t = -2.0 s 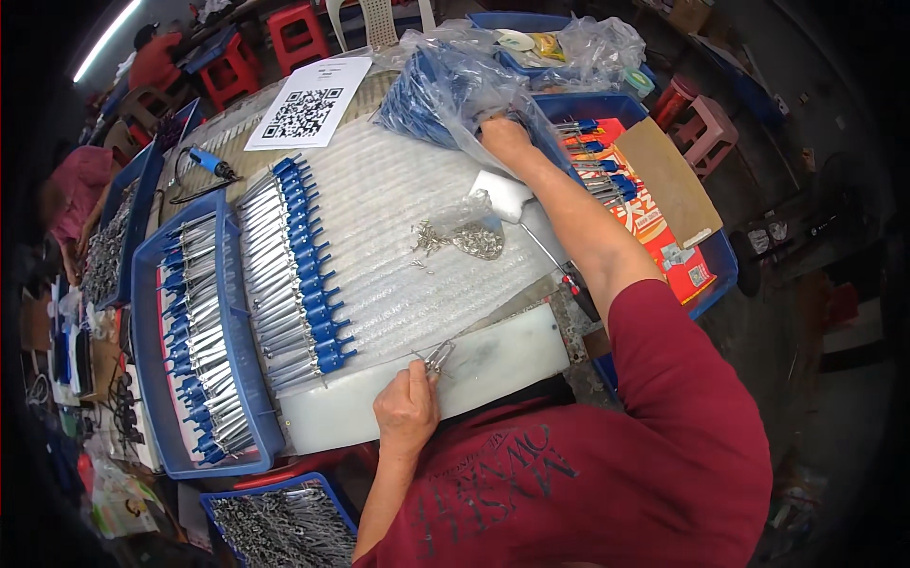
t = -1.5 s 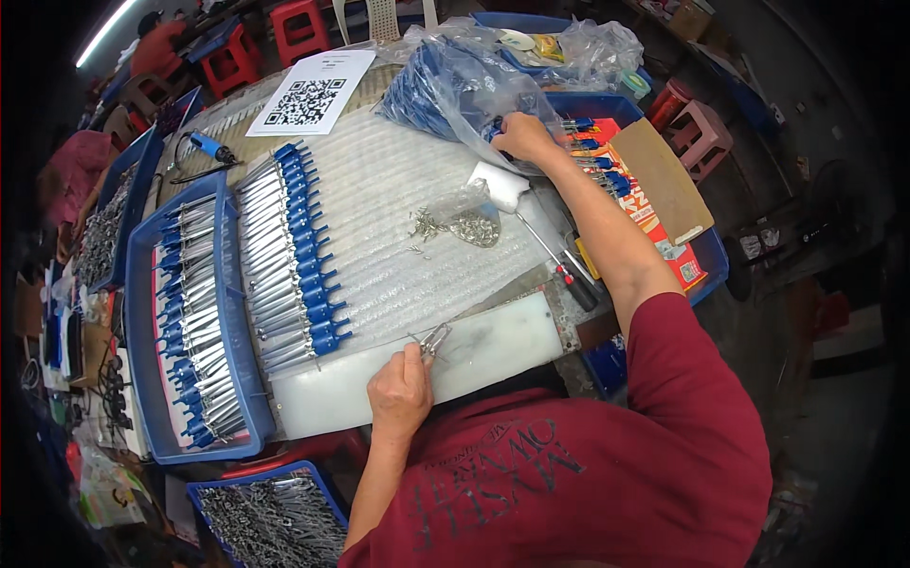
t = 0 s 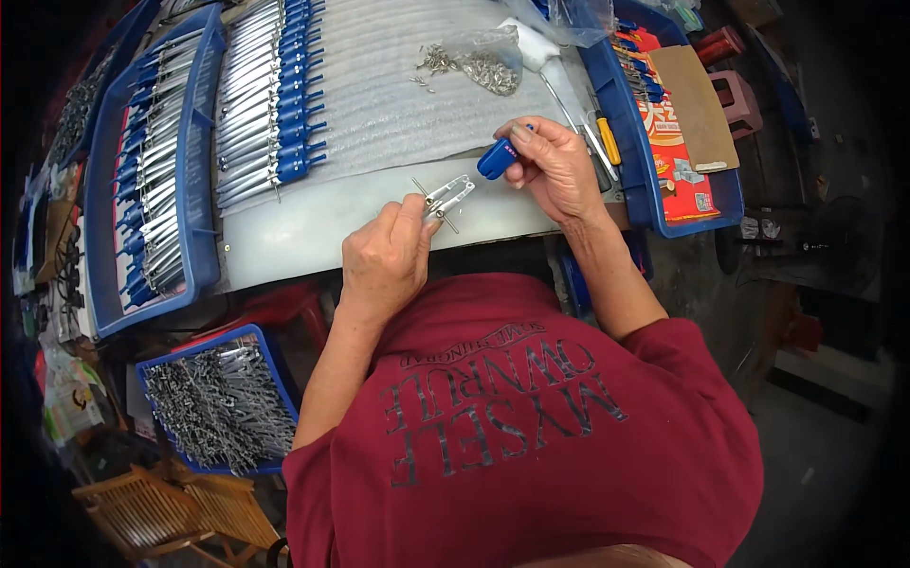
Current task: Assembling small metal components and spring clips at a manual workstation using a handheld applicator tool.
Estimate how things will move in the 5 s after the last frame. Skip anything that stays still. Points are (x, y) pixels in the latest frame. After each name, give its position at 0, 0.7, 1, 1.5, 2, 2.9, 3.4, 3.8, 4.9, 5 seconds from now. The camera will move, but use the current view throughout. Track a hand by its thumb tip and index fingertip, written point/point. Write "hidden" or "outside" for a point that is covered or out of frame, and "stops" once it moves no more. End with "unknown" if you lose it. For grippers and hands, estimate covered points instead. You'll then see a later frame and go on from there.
metal spring clip: (437, 206) (433, 214) (434, 216) (437, 221) (438, 227) (433, 234) (445, 248) (446, 248) (439, 239) (440, 239)
blue plastic cap: (498, 159) (490, 172) (489, 179) (476, 196) (475, 202) (464, 213) (468, 240) (469, 237) (465, 224) (466, 225)
right hand: (516, 128)/(500, 136) (513, 146)/(504, 153) (509, 145)/(507, 167) (490, 161)/(492, 187) (493, 169)/(491, 193) (477, 210)/(467, 184) (473, 254)/(459, 221) (475, 255)/(460, 221) (471, 245)/(459, 207) (473, 246)/(461, 207)

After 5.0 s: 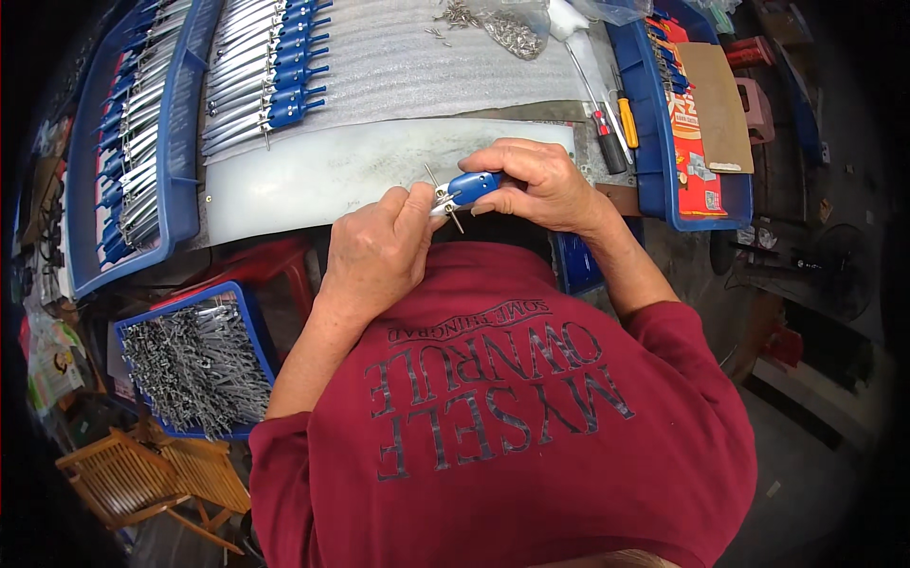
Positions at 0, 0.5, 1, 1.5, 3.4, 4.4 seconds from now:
metal spring clip: (442, 200) (445, 200) hidden hidden hidden (431, 183)
blue plastic cap: (472, 187) (477, 186) (475, 181) (473, 182) hidden (462, 166)

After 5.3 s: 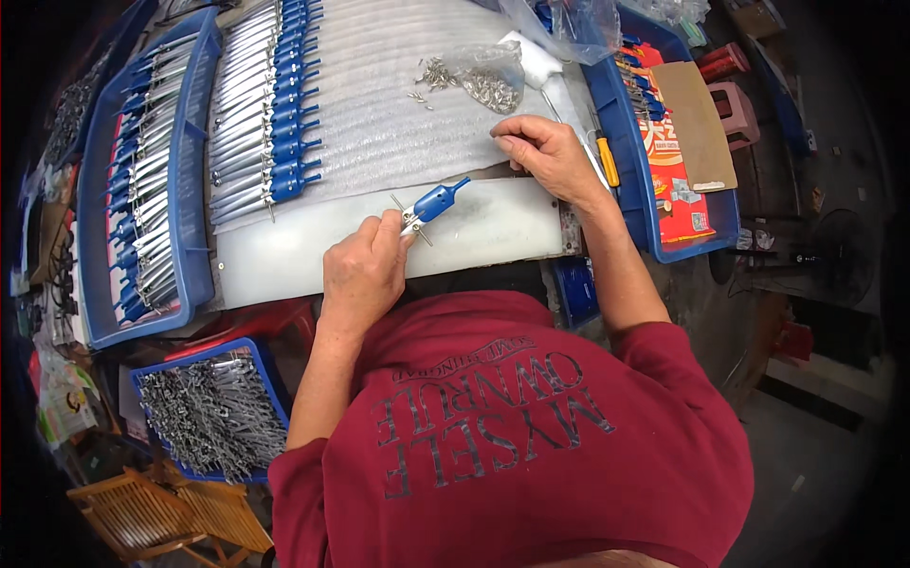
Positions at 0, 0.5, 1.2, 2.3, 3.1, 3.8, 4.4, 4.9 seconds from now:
small metal pin: hidden hidden (439, 114) (449, 193) (446, 196) hidden hidden hidden
right hand: (499, 144)/(493, 137) (440, 107)/(441, 102) (447, 112)/(450, 110) (456, 192)/(467, 189) (454, 195)/(465, 193) (456, 160)/(463, 153) (429, 94)/(436, 94) (441, 139)/(441, 141)

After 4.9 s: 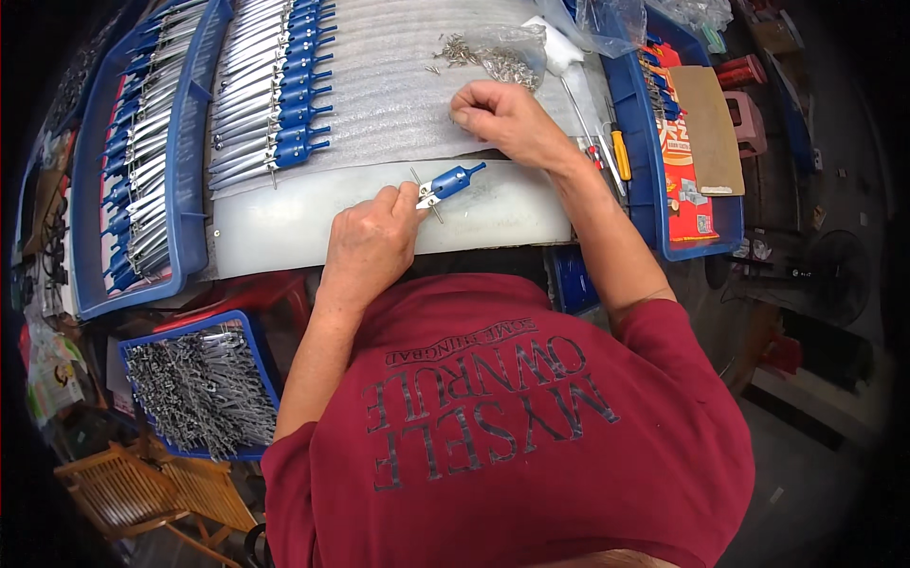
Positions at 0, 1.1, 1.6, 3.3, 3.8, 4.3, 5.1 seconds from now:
small metal pin: (454, 114) (470, 173) (464, 178) hidden hidden hidden hidden
right hand: (458, 116)/(457, 118) (481, 174)/(482, 169) (473, 181)/(477, 177) (474, 181)/(481, 166) (467, 181)/(462, 172) (469, 177)/(467, 175) (467, 185)/(473, 190)

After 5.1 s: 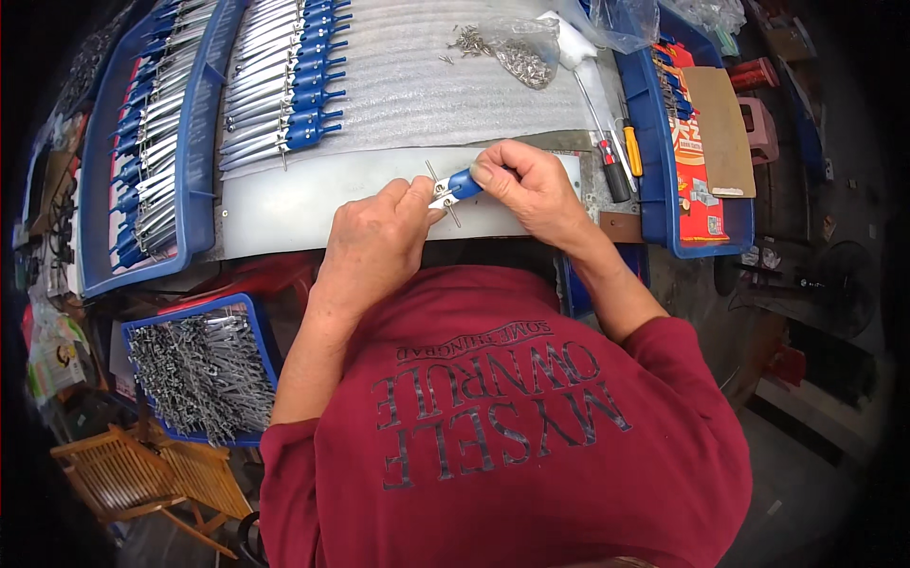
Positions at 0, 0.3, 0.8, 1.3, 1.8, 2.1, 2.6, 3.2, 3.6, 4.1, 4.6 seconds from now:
metal spring clip: (442, 193) (442, 195) (442, 204) (444, 195) (436, 201) (433, 204) (376, 160) outside outside stops
blue plastic cap: (465, 183) (466, 185) (468, 196) (473, 184) (464, 192) (460, 193) (414, 147) outside outside outside outside
left hand: (429, 214)/(426, 190) (437, 216)/(425, 201) (436, 224)/(426, 202) (435, 216)/(425, 197) (433, 220)/(421, 207) (435, 219)/(420, 207) (378, 181)/(370, 160) (304, 18)/(302, 2) outside outside outside
right hand: (476, 172)/(482, 178) (476, 174)/(484, 176) (479, 188)/(484, 190) (487, 163)/(481, 180) (476, 175)/(488, 187) (475, 179)/(482, 183) (483, 158)/(475, 154) (475, 175)/(471, 172) (478, 180)/(475, 175) stops

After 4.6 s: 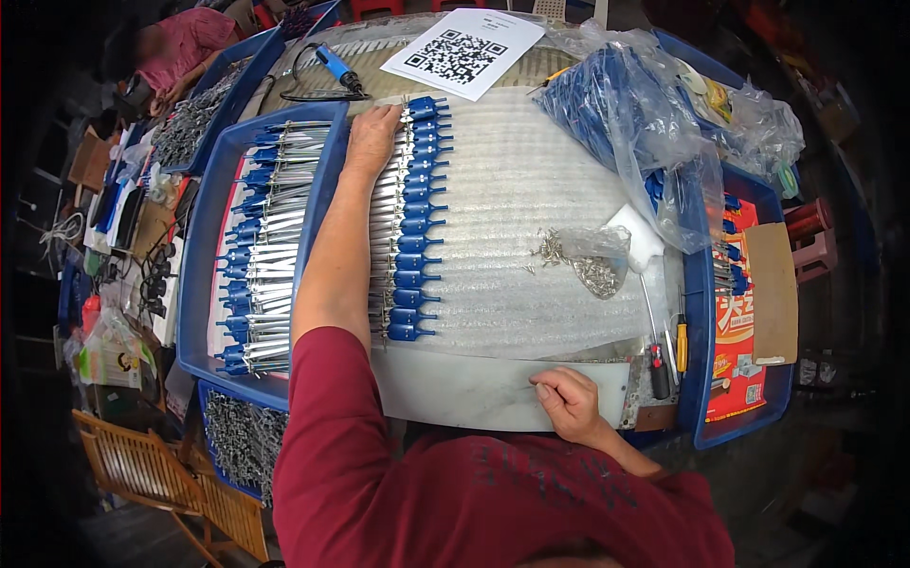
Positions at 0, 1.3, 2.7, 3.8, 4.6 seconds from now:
left hand: (399, 123)/(399, 115) (415, 141)/(410, 136) (277, 460)/(270, 456) (327, 512)/(320, 497) (333, 501)/(321, 491)
right hand: (541, 387)/(538, 381) (540, 381)/(540, 376) (563, 347)/(555, 340) (563, 345)/(556, 340) (554, 349)/(549, 346)

